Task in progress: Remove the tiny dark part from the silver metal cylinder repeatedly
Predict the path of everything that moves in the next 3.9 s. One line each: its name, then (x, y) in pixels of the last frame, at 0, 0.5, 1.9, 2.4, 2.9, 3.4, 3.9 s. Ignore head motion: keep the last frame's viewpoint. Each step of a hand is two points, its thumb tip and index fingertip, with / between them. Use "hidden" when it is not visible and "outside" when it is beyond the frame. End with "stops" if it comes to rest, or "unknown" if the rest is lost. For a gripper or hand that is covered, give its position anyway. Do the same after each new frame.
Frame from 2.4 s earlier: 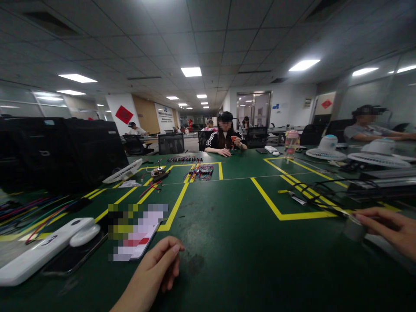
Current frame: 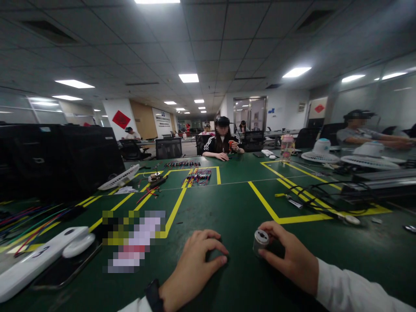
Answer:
silver metal cylinder: (261, 242) (333, 228) (352, 229) (352, 229) (352, 229) (304, 238) (241, 249)
left hand: (227, 260)/(230, 254) (212, 244)/(217, 237) (181, 255)/(184, 248) (185, 253)/(186, 249) (183, 254)/(185, 249) (184, 253)/(185, 249) (185, 254)/(186, 252)
right hand: (263, 251)/(259, 235) (332, 233)/(334, 218) (251, 246)/(247, 245) (348, 212)/(349, 214) (355, 216)/(355, 220) unknown

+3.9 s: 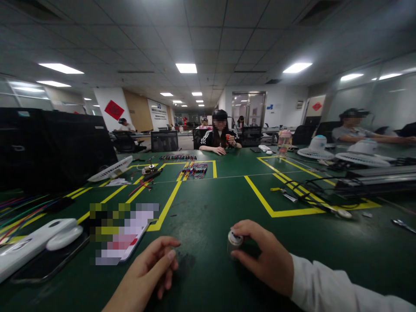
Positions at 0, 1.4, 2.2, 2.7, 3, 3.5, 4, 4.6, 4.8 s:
silver metal cylinder: (235, 243) (234, 237) (338, 219) (343, 222) stops
left hand: (177, 247)/(179, 245) (219, 247)/(227, 242) (156, 261)/(163, 259) (159, 255)/(166, 258) (158, 256)/(165, 262) (160, 254)/(165, 260) (157, 252)/(162, 258) stops
right hand: (240, 254)/(237, 235) (236, 252)/(232, 231) (332, 221)/(340, 212) (260, 255)/(252, 237) (232, 239)/(229, 239) (353, 211)/(353, 205) (350, 210)/(351, 210) (356, 212)/(346, 207) (358, 217)/(341, 210)

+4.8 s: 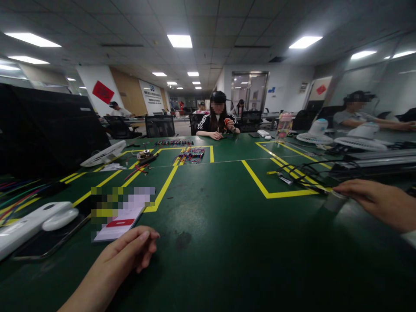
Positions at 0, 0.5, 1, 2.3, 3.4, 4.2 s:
silver metal cylinder: (333, 202) (335, 202) (224, 211) (227, 213) (342, 204) (342, 204)
left hand: (152, 231)/(159, 236) (153, 232)/(159, 237) (151, 232)/(158, 237) (219, 225)/(222, 220) (159, 224)/(165, 219) (159, 222)/(164, 218)
right hand: (350, 197)/(335, 191) (332, 208)/(338, 190) (228, 224)/(224, 204) (232, 225)/(223, 200) (324, 203)/(331, 187) (337, 187)/(339, 182)

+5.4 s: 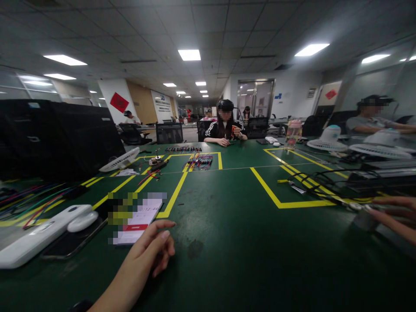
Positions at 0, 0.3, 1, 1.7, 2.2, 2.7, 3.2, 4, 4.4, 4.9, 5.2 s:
silver metal cylinder: (366, 219) (330, 222) (234, 228) (243, 226) (277, 213) (350, 218) stops
left hand: (171, 230)/(173, 225) (174, 228)/(176, 224) (189, 228)/(190, 222) (225, 223)/(229, 222) (193, 215)/(204, 209) (162, 227)/(178, 230) (163, 229)/(177, 230) (164, 229)/(177, 233) (167, 230)/(177, 235) stops

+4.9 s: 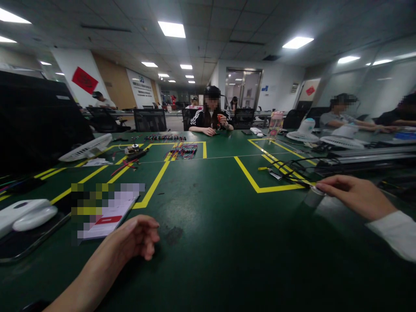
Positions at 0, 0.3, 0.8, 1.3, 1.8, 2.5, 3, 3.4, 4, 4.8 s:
silver metal cylinder: (314, 197) (314, 197) (314, 197) (270, 200) (212, 218) (215, 218) (222, 215) (308, 196) (320, 198) (320, 198)
tiny dark part: hidden hidden hidden hidden (213, 210) hidden hidden (206, 227) (206, 227) hidden
left hand: (144, 220)/(155, 225) (144, 219)/(155, 226) (145, 221)/(156, 226) (148, 219)/(158, 226) (167, 221)/(172, 221) (200, 208)/(205, 206) (201, 220)/(208, 211) (136, 229)/(142, 230) (140, 231)/(144, 232) (138, 228)/(143, 224)
right hand: (318, 186)/(319, 186) (318, 188)/(316, 187) (321, 189)/(316, 185) (275, 207)/(276, 191) (215, 233)/(214, 204) (220, 231)/(217, 195) (228, 224)/(220, 204) (308, 201)/(309, 188) (232, 229)/(225, 215) (317, 185)/(316, 185)

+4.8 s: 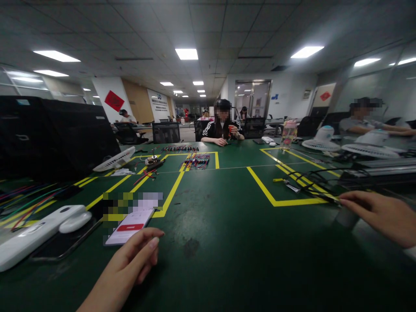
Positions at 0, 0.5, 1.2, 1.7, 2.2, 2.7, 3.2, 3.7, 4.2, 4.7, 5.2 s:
silver metal cylinder: (347, 216) (347, 216) (347, 216) (347, 216) (262, 221) (228, 230) (227, 230) (237, 227) (310, 215) (346, 212) (346, 212)
tiny dark part: hidden hidden hidden hidden hidden (228, 223) (225, 223) (225, 228) (225, 233) (225, 239) hidden
left hand: (159, 237)/(162, 233) (158, 237)/(161, 234) (159, 239)/(161, 237) (159, 239)/(162, 237) (166, 235)/(167, 234) (198, 231)/(200, 230) (223, 215)/(225, 217) (224, 240)/(230, 237) (224, 240)/(229, 230) (175, 240)/(180, 238) (178, 238)/(182, 237)
right hand: (344, 200)/(342, 199) (356, 201)/(355, 200) (357, 204)/(352, 202) (358, 205)/(353, 198) (268, 229)/(265, 212) (230, 245)/(225, 218) (230, 246)/(227, 220) (239, 238)/(236, 216) (309, 221)/(311, 202) (333, 212)/(344, 196) (227, 243)/(219, 235)

